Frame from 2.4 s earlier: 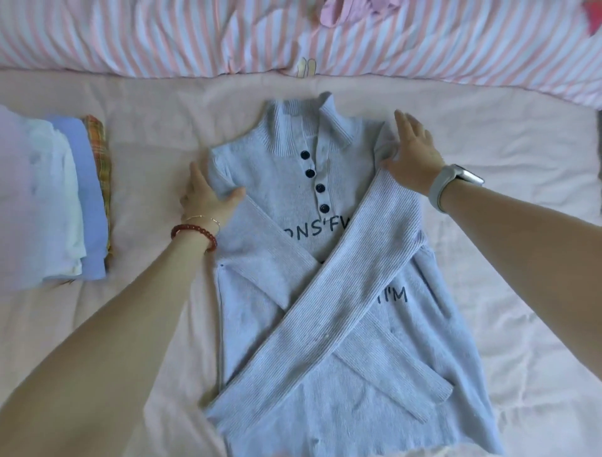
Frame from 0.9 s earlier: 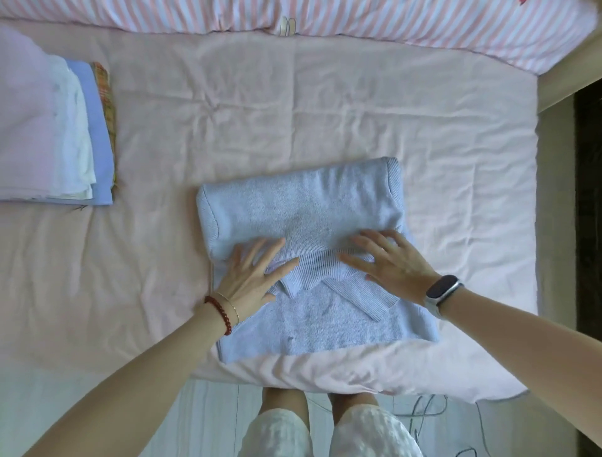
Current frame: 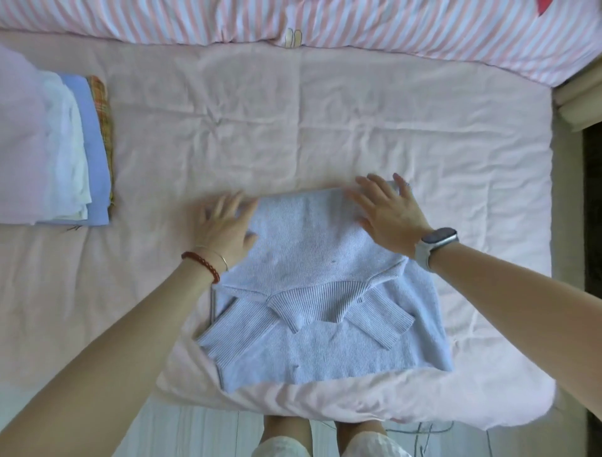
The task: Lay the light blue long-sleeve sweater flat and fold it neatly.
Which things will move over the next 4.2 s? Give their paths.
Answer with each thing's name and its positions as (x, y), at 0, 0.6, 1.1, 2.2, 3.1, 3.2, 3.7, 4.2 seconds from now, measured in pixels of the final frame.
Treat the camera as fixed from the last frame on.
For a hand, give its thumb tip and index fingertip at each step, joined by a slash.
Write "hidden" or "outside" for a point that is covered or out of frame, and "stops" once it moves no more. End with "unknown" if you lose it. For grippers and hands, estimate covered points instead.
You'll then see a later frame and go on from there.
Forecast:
light blue long-sleeve sweater: (320, 278) (314, 238) (314, 251) (313, 252) (237, 258) (234, 257) (244, 250) (250, 249)
left hand: (253, 235)/(254, 200) (223, 176)/(212, 158) (194, 291)/(217, 279) (341, 285)/(334, 255) (201, 222)/(210, 240) (221, 229)/(216, 224) (191, 226)/(194, 232) (205, 200)/(208, 213)
right hand: (360, 218)/(354, 188) (395, 159)/(399, 141) (412, 285)/(407, 272) (406, 254)/(411, 258) (209, 249)/(206, 236) (257, 241)/(253, 221) (247, 220)/(259, 192) (266, 228)/(279, 199)

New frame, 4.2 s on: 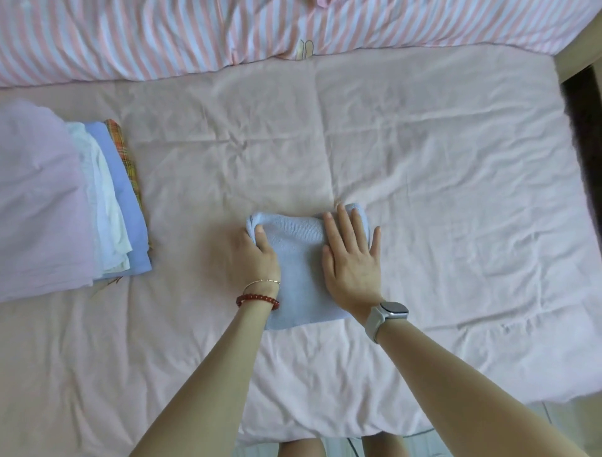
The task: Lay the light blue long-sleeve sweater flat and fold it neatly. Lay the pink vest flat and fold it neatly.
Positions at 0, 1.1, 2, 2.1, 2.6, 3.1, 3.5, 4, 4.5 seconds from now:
light blue long-sleeve sweater: (309, 267) (307, 262) (223, 309) (91, 307) outside outside outside outside outside
left hand: (252, 225)/(254, 237) (293, 253)/(286, 226) (157, 310)/(158, 293) outside/(12, 284) outside outside outside outside outside
right hand: (326, 242)/(329, 210) (319, 249)/(316, 217) (268, 280)/(289, 233) (149, 266)/(195, 207) outside/(18, 153) (8, 202)/outside outside (174, 291)/(180, 243) outside

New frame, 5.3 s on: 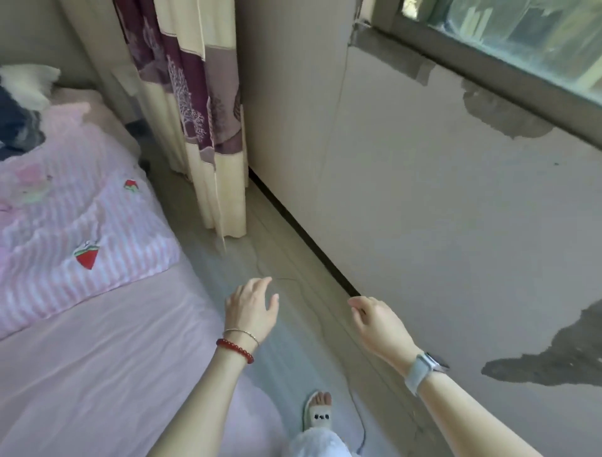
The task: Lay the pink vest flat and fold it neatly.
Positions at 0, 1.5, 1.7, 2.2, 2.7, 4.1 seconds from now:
left hand: (274, 292)/(269, 274) (12, 201)/outside (17, 215)/(0, 220) outside outside outside
right hand: (358, 305)/(352, 305) (25, 147)/(19, 155) (29, 166)/(20, 173) (12, 172)/(6, 181) outside outside

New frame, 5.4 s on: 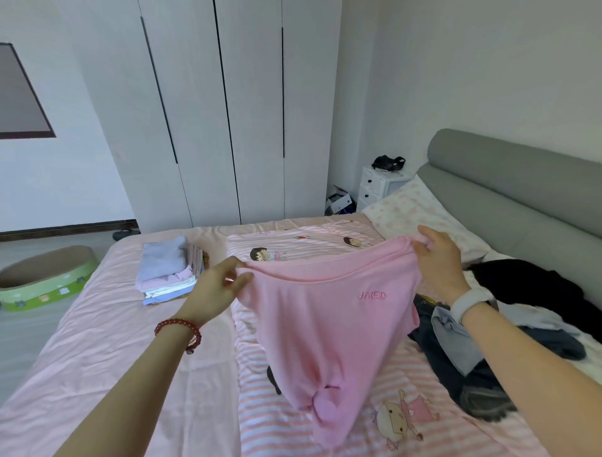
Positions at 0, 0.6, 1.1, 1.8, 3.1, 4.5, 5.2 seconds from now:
pink sleeveless vest: (331, 325) (398, 324) (424, 325) (327, 329) (335, 385) (339, 384) (351, 396)
left hand: (247, 274)/(246, 276) (238, 143)/(243, 112) (258, 117)/(273, 98) (272, 254)/(270, 248) outside outside outside
right hand: (416, 242)/(417, 228) (600, 155)/(588, 150) outside (357, 249)/(362, 241) outside outside outside

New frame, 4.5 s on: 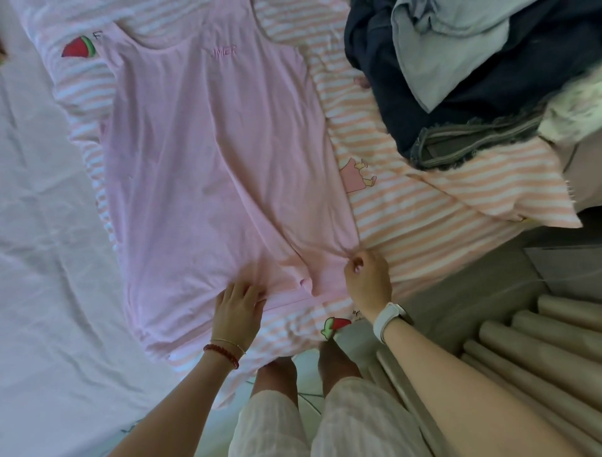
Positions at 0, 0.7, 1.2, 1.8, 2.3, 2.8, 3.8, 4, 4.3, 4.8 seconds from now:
pink sleeveless vest: (226, 174) (243, 187) (237, 181) (229, 178) (208, 194) (213, 159) (223, 163) (210, 142) (208, 129) (200, 117)
left hand: (257, 309)/(257, 303) (256, 325)/(256, 332) (197, 345)/(187, 331) (152, 355)/(165, 337) (112, 167)/(106, 158) (84, 116)/(94, 124) (207, 102)/(196, 83) (158, 69)/(161, 66) (117, 41)/(115, 39) (91, 3)/(92, 7)
right hand: (350, 260)/(350, 263) (415, 263)/(408, 254) (301, 309)/(279, 280) (272, 305)/(270, 289) (191, 177)/(186, 160) (237, 97)/(239, 76) (316, 44)/(319, 51) (285, 34)/(286, 25) outside outside

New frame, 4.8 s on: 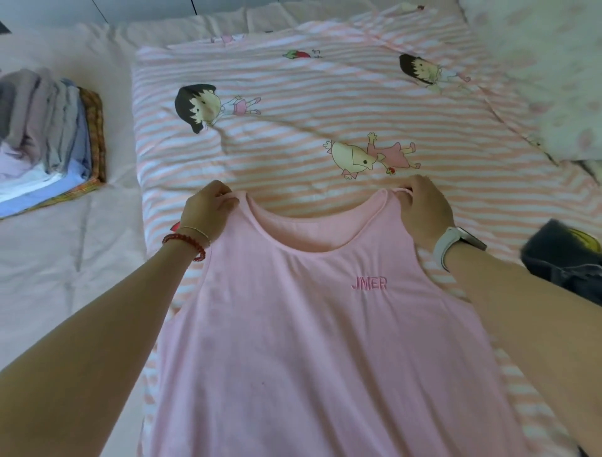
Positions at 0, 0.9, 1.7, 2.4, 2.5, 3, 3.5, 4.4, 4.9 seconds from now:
pink sleeveless vest: (325, 377) outside outside outside outside outside outside outside outside
left hand: (230, 193)/(228, 194) outside outside outside/(418, 449) outside/(426, 448) outside/(210, 442) outside outside outside
right hand: (400, 186)/(402, 187) outside outside (519, 424)/(511, 419) (536, 423)/(535, 427) outside/(378, 449) outside/(338, 434) outside outside

